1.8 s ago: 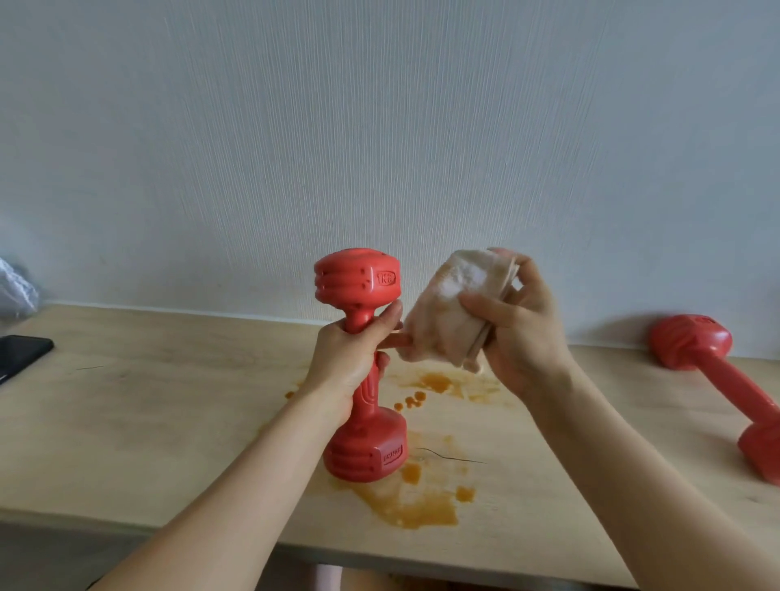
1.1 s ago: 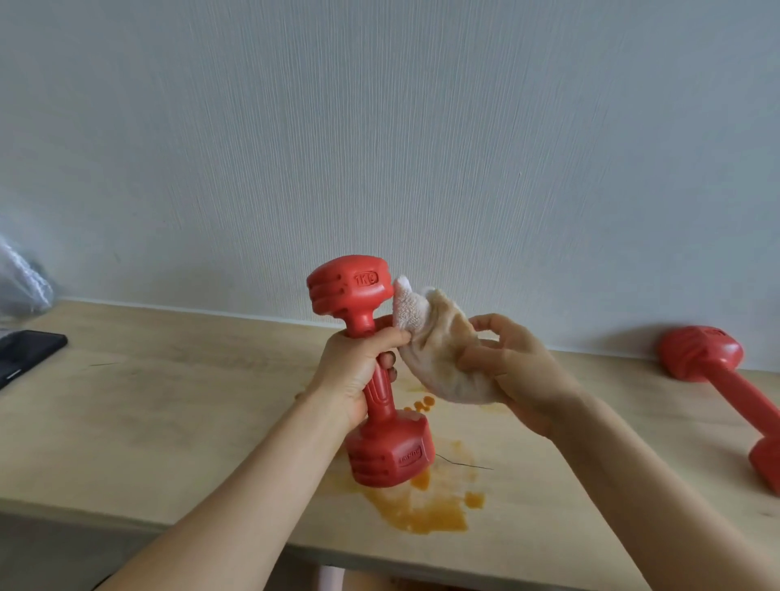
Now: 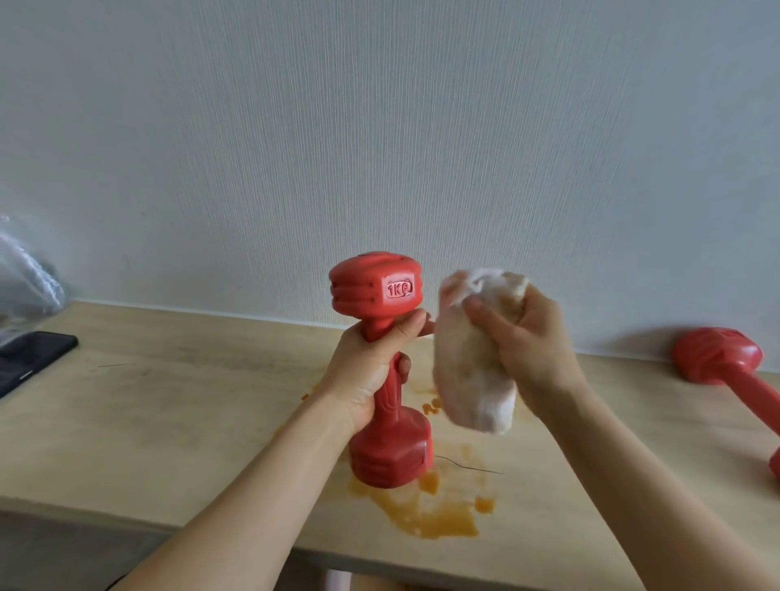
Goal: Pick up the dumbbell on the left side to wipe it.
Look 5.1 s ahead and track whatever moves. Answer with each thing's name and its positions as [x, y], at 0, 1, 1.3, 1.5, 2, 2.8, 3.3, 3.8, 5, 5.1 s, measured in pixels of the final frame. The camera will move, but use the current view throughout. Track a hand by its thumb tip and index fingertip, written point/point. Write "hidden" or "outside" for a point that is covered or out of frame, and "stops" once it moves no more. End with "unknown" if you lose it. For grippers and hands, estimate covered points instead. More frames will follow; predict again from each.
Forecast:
red dumbbell: [385, 372] [401, 373] [393, 371] [400, 373] [410, 372] [411, 380] [397, 380] [402, 378] stops
stained white cloth: [475, 349] [467, 342] [451, 337] [465, 348] [476, 321] [466, 332] [456, 338] [465, 350] [475, 375] [475, 377]
left hand: [430, 317]/[427, 320] [432, 333]/[430, 356] [418, 331]/[420, 347] [430, 329]/[428, 355] [448, 331]/[435, 362] [445, 345]/[439, 365] [428, 339]/[424, 357] [432, 344]/[429, 361] [442, 356]/[430, 375] [448, 356]/[438, 378]
right hand: [466, 298]/[471, 294] [469, 276]/[462, 257] [448, 312]/[443, 269] [461, 286]/[458, 260] [485, 301]/[470, 248] [474, 276]/[462, 249] [466, 292]/[449, 257] [480, 292]/[465, 263] [485, 303]/[463, 287] [485, 304]/[464, 288]

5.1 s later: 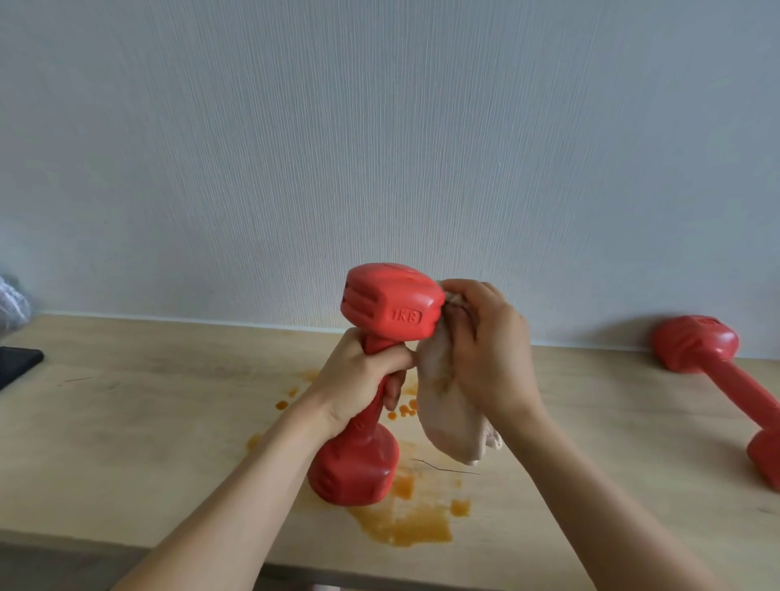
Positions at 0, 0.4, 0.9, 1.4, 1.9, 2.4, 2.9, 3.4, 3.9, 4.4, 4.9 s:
red dumbbell: [372, 385] [349, 375] [367, 373] [371, 374] [371, 378] [379, 381] [373, 376] [364, 378] [364, 377] [376, 384] [362, 377]
stained white cloth: [445, 378] [400, 367] [412, 384] [424, 382] [435, 355] [438, 353] [414, 285] [423, 350] [412, 364] [438, 380] [438, 357]
left hand: [416, 357]/[404, 380] [369, 322]/[370, 352] [383, 319]/[373, 335] [388, 325]/[382, 340] [387, 335]/[388, 345] [399, 339]/[397, 350] [398, 320]/[399, 336] [383, 333]/[387, 345] [384, 334]/[392, 348] [415, 347]/[412, 362] [406, 324]/[395, 328]
right hand: [453, 301]/[431, 286] [396, 311]/[387, 294] [412, 313]/[413, 302] [427, 310]/[422, 299] [446, 292]/[416, 269] [444, 292]/[423, 259] [411, 306]/[384, 290] [432, 304]/[405, 281] [422, 315]/[402, 285] [444, 313]/[432, 285] [445, 300]/[430, 283]

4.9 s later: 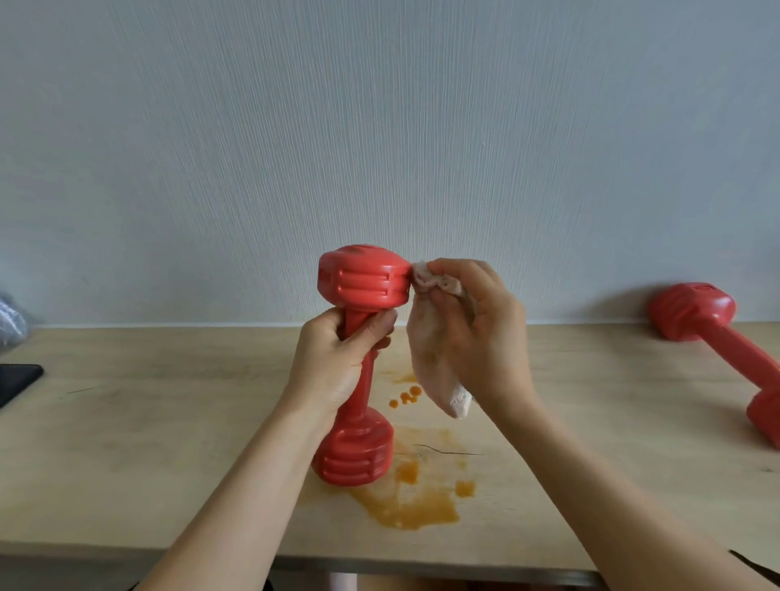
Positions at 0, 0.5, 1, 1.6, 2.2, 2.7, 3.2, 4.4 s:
stained white cloth: [433, 341] [436, 363] [435, 364] [430, 361] [418, 370] [424, 366] [424, 275] [433, 348]
left hand: [399, 311]/[389, 317] [390, 322]/[384, 330] [386, 314]/[384, 327] [375, 318]/[379, 335] [375, 316]/[376, 329] [377, 318]/[380, 336] [364, 317]/[366, 337] [404, 327]/[394, 359]
right hand: [436, 285]/[420, 268] [440, 306]/[426, 289] [442, 288]/[426, 274] [434, 295]/[409, 283] [422, 312]/[392, 294] [434, 308]/[402, 291] [413, 283]/[411, 232] [433, 278]/[417, 266]

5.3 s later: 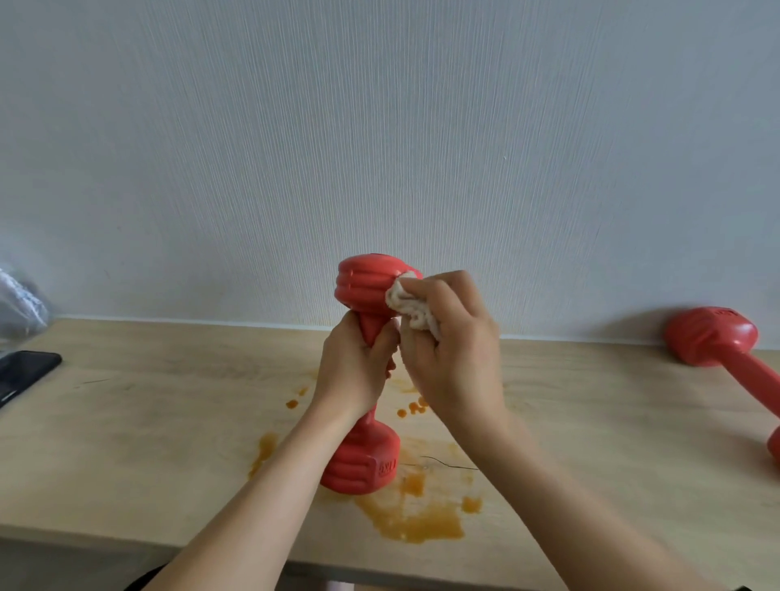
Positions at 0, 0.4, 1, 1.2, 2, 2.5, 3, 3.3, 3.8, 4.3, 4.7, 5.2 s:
red dumbbell: [368, 375] [379, 383] [384, 383] [383, 382] [370, 385] [370, 381] [378, 380] stops
stained white cloth: [414, 314] [440, 340] [450, 359] [457, 368] [445, 354] [439, 361] [454, 367] [428, 307] [453, 356] [438, 363] [436, 355] [425, 369]
left hand: [389, 319]/[389, 334] [400, 327]/[399, 346] [424, 338]/[416, 352] [421, 336]/[420, 333] [401, 329]/[400, 359] [392, 330]/[397, 360] [406, 327]/[407, 360] [395, 326]/[399, 359] [438, 335]/[426, 334] [394, 319]/[387, 334] [404, 324]/[394, 336] [399, 325]/[393, 341]
right hand: [418, 314]/[404, 282] [449, 296]/[436, 270] [457, 290]/[445, 285] [451, 303]/[442, 295] [448, 311]/[437, 286] [440, 319]/[436, 314] [457, 316]/[451, 310] [431, 307]/[415, 268] [447, 296]/[441, 279] [435, 293]/[416, 273] [439, 288]/[421, 274] [428, 308]/[418, 278]

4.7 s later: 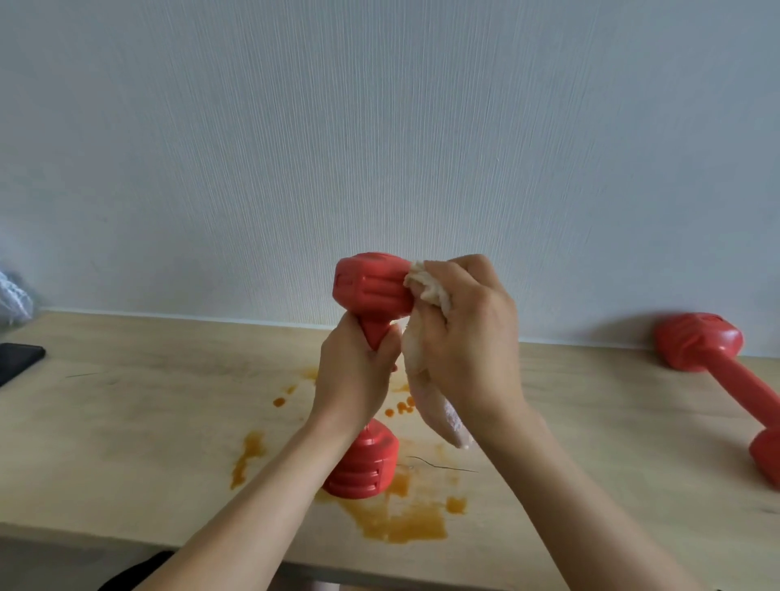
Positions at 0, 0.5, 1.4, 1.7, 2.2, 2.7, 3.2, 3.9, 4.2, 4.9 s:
red dumbbell: [368, 377] [363, 377] [374, 374] [379, 382] [373, 385] [379, 385] [381, 382] [362, 372] [362, 371] [344, 374]
stained white cloth: [423, 355] [412, 368] [442, 306] [439, 334] [428, 345] [457, 364] [449, 374] [406, 302] [436, 314] [464, 366]
left hand: [393, 323]/[382, 335] [387, 324]/[381, 340] [401, 322]/[400, 338] [413, 341]/[408, 362] [404, 337]/[404, 368] [421, 352]/[415, 352] [423, 348]/[407, 378] [386, 318]/[386, 338] [383, 327]/[379, 339] [388, 346]/[371, 358]
right hand: [427, 287]/[409, 273] [415, 307]/[407, 277] [432, 277]/[445, 248] [454, 255]/[421, 259] [431, 260]/[407, 261] [470, 254]/[430, 284] [473, 263]/[459, 295] [413, 306]/[393, 295] [414, 268]/[421, 247] [433, 290]/[431, 300]

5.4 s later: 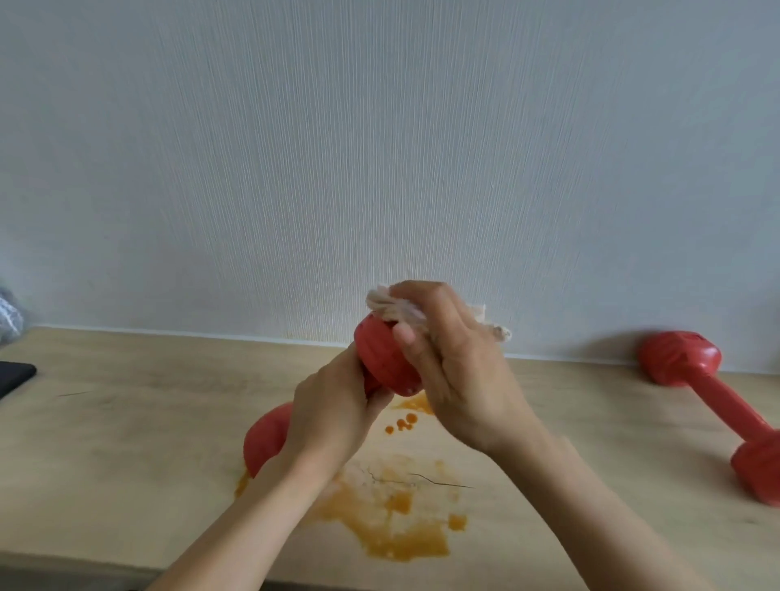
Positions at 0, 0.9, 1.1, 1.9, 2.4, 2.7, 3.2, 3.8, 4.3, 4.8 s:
red dumbbell: [336, 401] [365, 398] [360, 400] [375, 419] [377, 417] [374, 410] [376, 407] [383, 412] [392, 408] [409, 404]
stained white cloth: [427, 316] [482, 394] [446, 319] [414, 347] [390, 324] [379, 312] [393, 319] [413, 336] [397, 303] [448, 327]
left hand: [402, 365]/[383, 345] [391, 350]/[380, 374] [395, 358]/[384, 357] [402, 403]/[397, 378] [400, 398]/[390, 370] [398, 388]/[389, 368] [409, 394]/[399, 371] [409, 404]/[405, 374] [415, 390]/[410, 374] [438, 397]/[434, 367]
right hand: [394, 324]/[374, 298] [462, 298]/[455, 320] [465, 230]/[459, 242] [379, 365]/[381, 290] [369, 344]/[383, 285] [346, 337]/[369, 285] [363, 336]/[395, 280] [388, 350]/[410, 291] [373, 342]/[398, 272] [415, 349]/[446, 288]

